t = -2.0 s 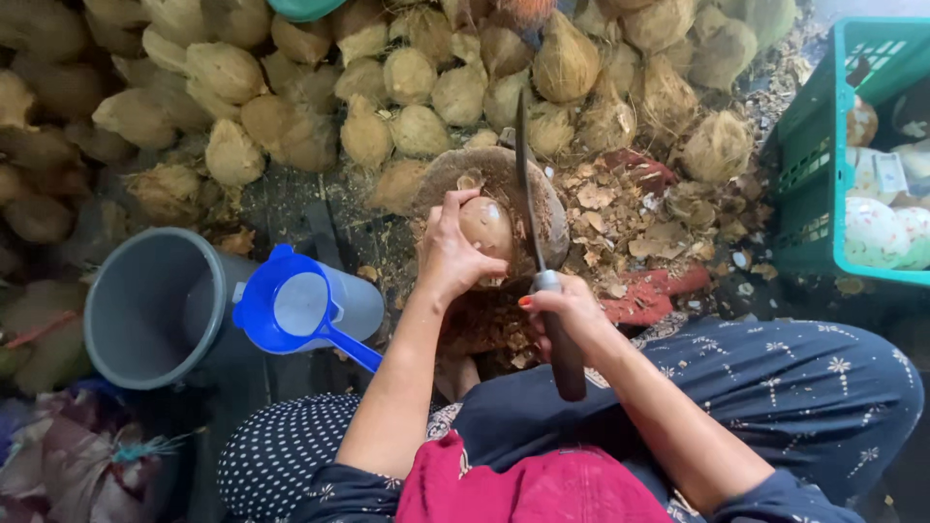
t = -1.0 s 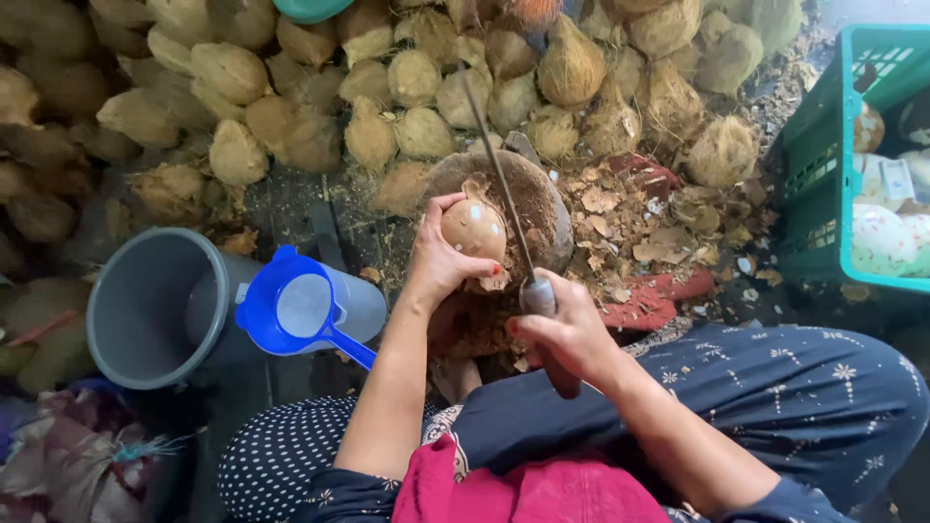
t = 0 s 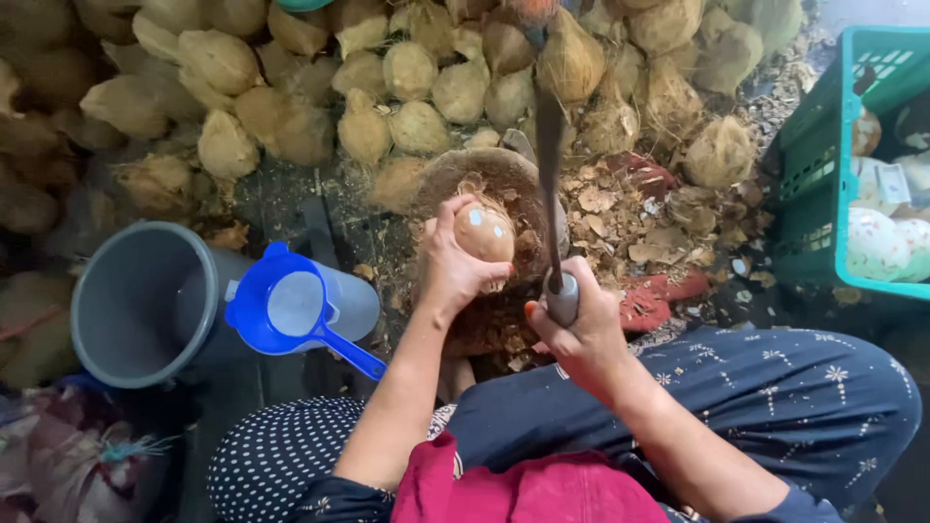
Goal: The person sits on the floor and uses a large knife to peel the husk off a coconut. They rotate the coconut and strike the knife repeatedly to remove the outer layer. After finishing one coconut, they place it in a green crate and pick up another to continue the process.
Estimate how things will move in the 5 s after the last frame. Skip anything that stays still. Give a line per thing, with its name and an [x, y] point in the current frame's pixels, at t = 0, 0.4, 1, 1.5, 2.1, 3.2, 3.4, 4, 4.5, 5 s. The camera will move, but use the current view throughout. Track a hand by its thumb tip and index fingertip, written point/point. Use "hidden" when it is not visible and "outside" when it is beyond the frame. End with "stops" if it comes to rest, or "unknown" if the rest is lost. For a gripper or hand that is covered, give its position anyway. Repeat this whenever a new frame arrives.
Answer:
large curved knife: [554, 240] [532, 240] [536, 273] [533, 275] [537, 270] [525, 254] [533, 227] [557, 224] [532, 264] [522, 254]
left hand: [514, 276]/[471, 199] [504, 277]/[464, 202] [505, 280]/[475, 204] [504, 281]/[478, 203] [503, 271]/[477, 199] [498, 266]/[460, 195] [495, 265]/[465, 191] [494, 264]/[469, 188] [494, 266]/[465, 191] [501, 262]/[450, 196]
right hand: [530, 303]/[543, 289] [520, 326]/[530, 307] [528, 332]/[535, 324] [523, 333]/[531, 326] [529, 333]/[525, 313] [515, 321]/[517, 301] [519, 321]/[532, 294] [508, 307]/[527, 308] [524, 324]/[533, 316] [509, 319]/[517, 306]

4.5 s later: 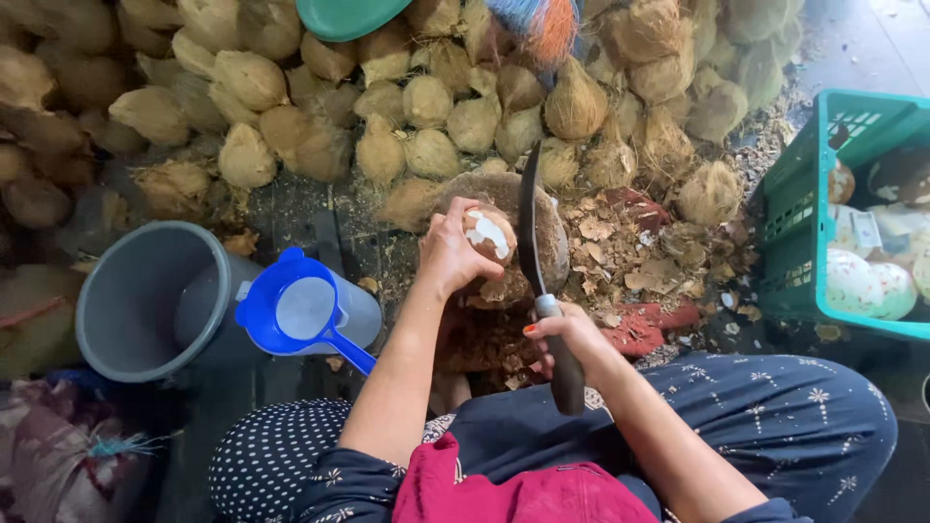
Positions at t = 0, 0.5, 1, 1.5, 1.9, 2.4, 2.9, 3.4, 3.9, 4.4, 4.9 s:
partly peeled brown coconut: [485, 237] [480, 241] [481, 238] [499, 241] [495, 239] [485, 237] [491, 234] [492, 228] [491, 229] [497, 216] [492, 216]
large curved knife: [536, 278] [527, 268] [526, 272] [556, 272] [536, 280] [530, 284] [541, 271] [534, 251] [537, 263] [533, 235] [535, 252]
left hand: [501, 277]/[477, 207] [509, 273]/[464, 211] [506, 274]/[466, 210] [514, 280]/[488, 207] [515, 281]/[483, 210] [498, 281]/[480, 207] [507, 274]/[494, 201] [504, 269]/[497, 200] [496, 272]/[493, 190] stops
right hand: [527, 334]/[535, 327] [512, 328]/[520, 317] [512, 334]/[519, 327] [556, 324]/[552, 317] [522, 335]/[528, 326] [513, 331]/[517, 325] [531, 334]/[537, 320] [520, 312]/[526, 301] [521, 315]/[529, 313] [513, 307]/[528, 288] [516, 301]/[527, 293]

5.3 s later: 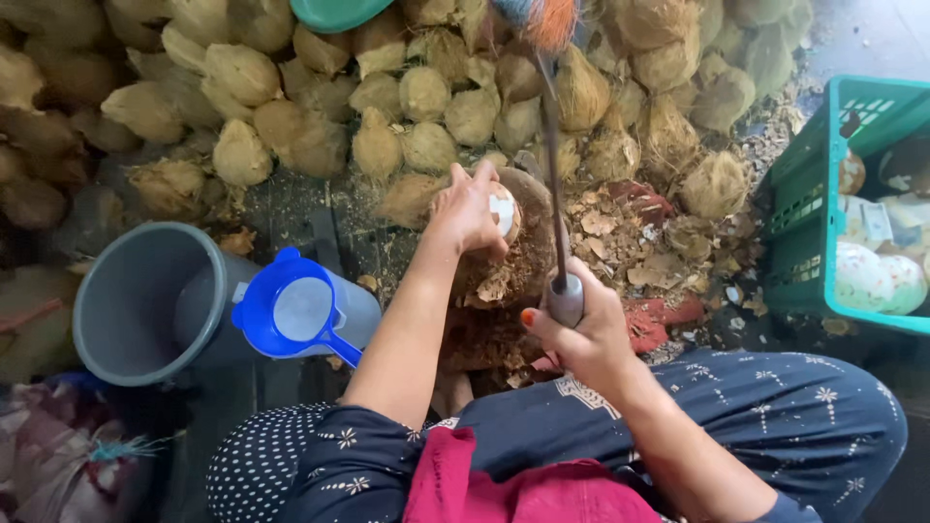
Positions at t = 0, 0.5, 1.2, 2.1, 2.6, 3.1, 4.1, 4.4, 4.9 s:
partly peeled brown coconut: [493, 214] [487, 224] [497, 232] [491, 249] [493, 246] [498, 236] [488, 236] stops
large curved knife: [559, 240] [544, 264] [539, 274] [589, 237] [542, 273] [601, 233] [571, 245] [526, 287] [524, 278]
left hand: [502, 259]/[494, 185] [491, 259]/[485, 190] [507, 267]/[497, 198] [502, 272]/[501, 225] [515, 260]/[511, 233] [518, 274]/[502, 203] [510, 272]/[492, 203] [508, 264]/[485, 201] [507, 263]/[479, 199]
right hand: [523, 315]/[541, 307] [533, 322]/[540, 315] [521, 331]/[529, 325] [555, 347]/[566, 322] [522, 340]/[533, 332] [555, 317]/[570, 303] [549, 323]/[560, 309] [509, 338]/[516, 338] [511, 332]/[515, 330]

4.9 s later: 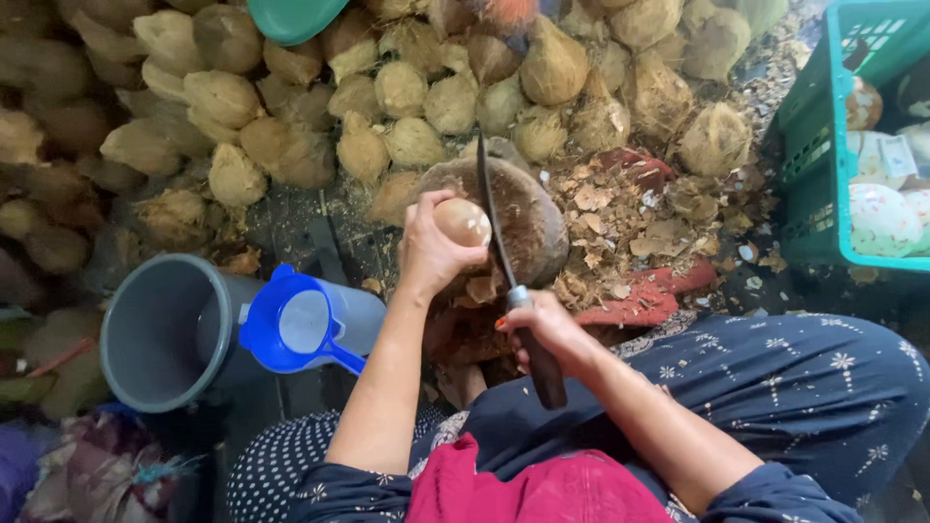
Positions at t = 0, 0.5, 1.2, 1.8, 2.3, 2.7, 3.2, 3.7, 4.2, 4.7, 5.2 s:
large curved knife: [507, 270] [526, 258] [518, 265] [526, 273] [513, 242] [516, 250] [517, 238] [510, 243] [517, 271] [524, 263] [509, 260]
left hand: [487, 256]/[452, 196] [500, 284]/[452, 196] [499, 267]/[469, 198] [490, 270]/[471, 199] [495, 260]/[467, 192] [498, 261]/[464, 194] [494, 267]/[463, 196] [490, 266]/[465, 198] [484, 263]/[458, 195] [498, 270]/[460, 202] [485, 272]/[454, 207]
right hand: [500, 326]/[505, 323] [516, 330]/[524, 323] [511, 332]/[518, 323] [517, 325]/[524, 326] [506, 329]/[514, 313] [504, 316]/[514, 309] [506, 316]/[516, 311] [500, 323]/[510, 313] [507, 325]/[517, 321] [513, 329]/[520, 317] [505, 328]/[510, 319]

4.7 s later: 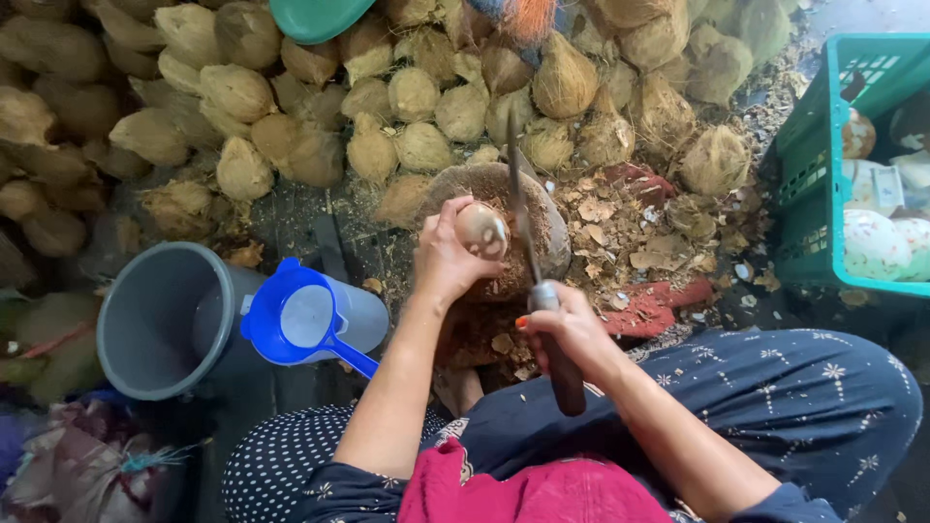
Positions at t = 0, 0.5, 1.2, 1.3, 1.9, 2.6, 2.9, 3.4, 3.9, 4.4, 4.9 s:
partly peeled brown coconut: [480, 232] [473, 235] [475, 240] [473, 234] [464, 229] [467, 243] [461, 247] [473, 258] [481, 255] stops
large curved knife: [532, 264] [517, 260] [552, 258] [535, 276] [525, 280] [529, 269] [549, 269] [536, 286] [540, 266] [527, 284] [512, 293]
left hand: [505, 271]/[472, 203] [493, 272]/[466, 206] [496, 272]/[469, 198] [493, 268]/[462, 198] [487, 264]/[459, 197] [478, 282]/[470, 212] [488, 285]/[455, 212] [502, 297]/[464, 225] [505, 288]/[465, 228] [505, 312]/[478, 227] [509, 300]/[480, 223]
right hand: [519, 328]/[526, 317] [511, 327]/[516, 318] [538, 319]/[544, 311] [526, 336]/[534, 324] [522, 343]/[528, 329] [528, 322]/[533, 305] [523, 325]/[532, 304] [537, 348]/[539, 326] [523, 328]/[534, 303] [535, 352]/[539, 329] [514, 355]/[524, 324]

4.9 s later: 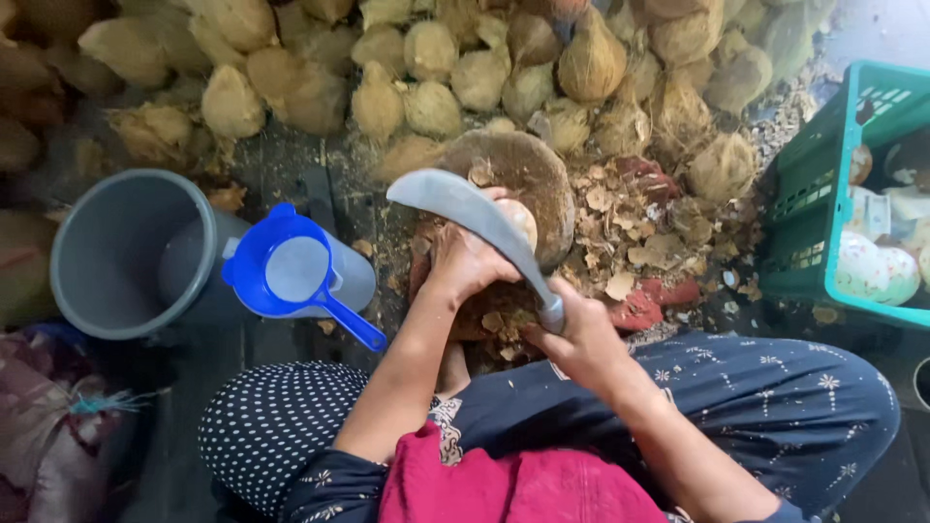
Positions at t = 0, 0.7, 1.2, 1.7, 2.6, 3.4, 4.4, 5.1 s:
partly peeled brown coconut: [507, 230] [509, 230] [504, 235] [510, 222] [500, 226] [486, 208] [492, 217] [500, 220]
large curved knife: [529, 267] [538, 273] [555, 262] [528, 269] [548, 260] [551, 272] [547, 256] [516, 264]
left hand: [526, 274]/[506, 191] [523, 271]/[499, 201] [513, 277]/[503, 204] [531, 263]/[513, 187] [517, 262]/[490, 193] [514, 235]/[473, 170] [528, 239]/[470, 191] [520, 245]/[492, 181]
right hand: [523, 330]/[535, 300] [528, 330]/[537, 318] [543, 323]/[548, 315] [530, 328]/[544, 302] [531, 311]/[541, 305] [535, 321]/[541, 312] [530, 318]/[534, 306] [518, 328]/[530, 311]

